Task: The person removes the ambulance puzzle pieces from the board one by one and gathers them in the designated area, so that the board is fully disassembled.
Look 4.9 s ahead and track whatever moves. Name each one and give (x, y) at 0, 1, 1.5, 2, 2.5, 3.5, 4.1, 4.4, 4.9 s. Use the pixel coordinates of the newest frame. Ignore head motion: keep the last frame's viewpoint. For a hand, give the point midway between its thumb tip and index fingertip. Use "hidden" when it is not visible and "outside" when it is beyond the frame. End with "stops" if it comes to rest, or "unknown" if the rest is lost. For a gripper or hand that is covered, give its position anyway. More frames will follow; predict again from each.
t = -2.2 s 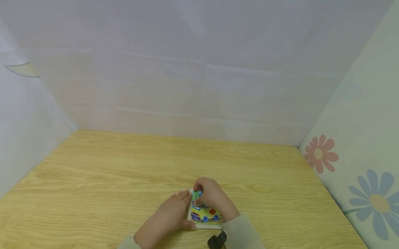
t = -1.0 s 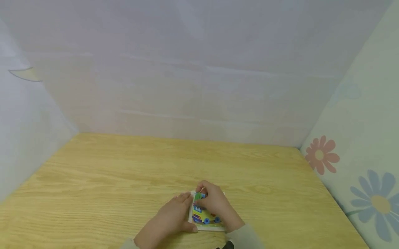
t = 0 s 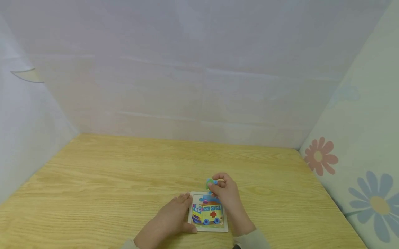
green and blue puzzle piece: (211, 184) (227, 184) (231, 189) (231, 191) (231, 192) hidden hidden (232, 192) (232, 192)
right hand: (205, 181) (221, 181) (225, 186) (225, 189) (226, 190) (214, 184) (201, 194) (199, 196) (197, 199)

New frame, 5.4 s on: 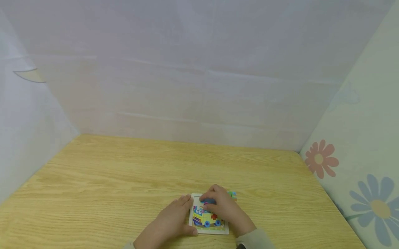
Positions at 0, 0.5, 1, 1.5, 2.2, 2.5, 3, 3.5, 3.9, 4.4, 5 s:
blue puzzle piece with red siren: (208, 201) (208, 200) (208, 200) (209, 199) (209, 200) (210, 200) (211, 199) (212, 194) (211, 192) (212, 190) (217, 187)
right hand: (196, 203) (196, 204) (197, 204) (197, 204) (197, 202) (198, 201) (199, 198) (203, 194) (203, 190) (205, 188) (212, 184)

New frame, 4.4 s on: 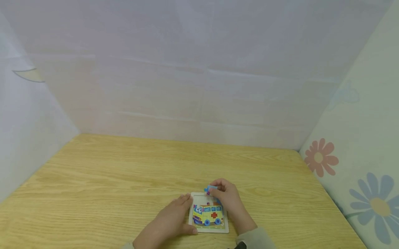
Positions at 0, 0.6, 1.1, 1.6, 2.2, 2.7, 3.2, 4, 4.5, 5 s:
blue puzzle piece with red siren: (211, 189) (217, 186) (224, 185) (230, 184) (239, 186) (245, 190) (246, 193) stops
right hand: (204, 187) (212, 182) (218, 181) (225, 181) (234, 183) (240, 186) (240, 190) (240, 191) (240, 192) (242, 187)

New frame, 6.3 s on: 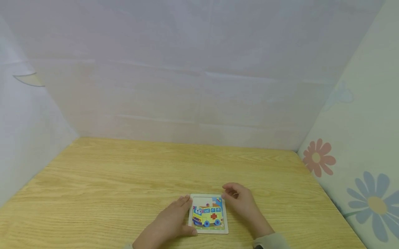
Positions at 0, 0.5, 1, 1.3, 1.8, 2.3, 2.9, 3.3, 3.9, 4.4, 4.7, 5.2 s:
right hand: (218, 191) (211, 197) (208, 201) (207, 202) (207, 204) (206, 204) (206, 205) (206, 205) (206, 203) stops

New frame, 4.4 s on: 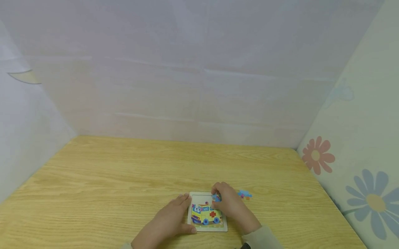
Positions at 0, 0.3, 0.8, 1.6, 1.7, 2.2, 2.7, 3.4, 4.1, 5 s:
blue corner puzzle piece: (216, 198) (217, 198) (218, 197) (222, 190) (223, 190) (231, 187) (241, 186) (254, 187) (259, 188) (260, 191)
right hand: (207, 201) (206, 201) (207, 199) (212, 190) (214, 189) (222, 187) (231, 186) (243, 186) (253, 186) (251, 190)

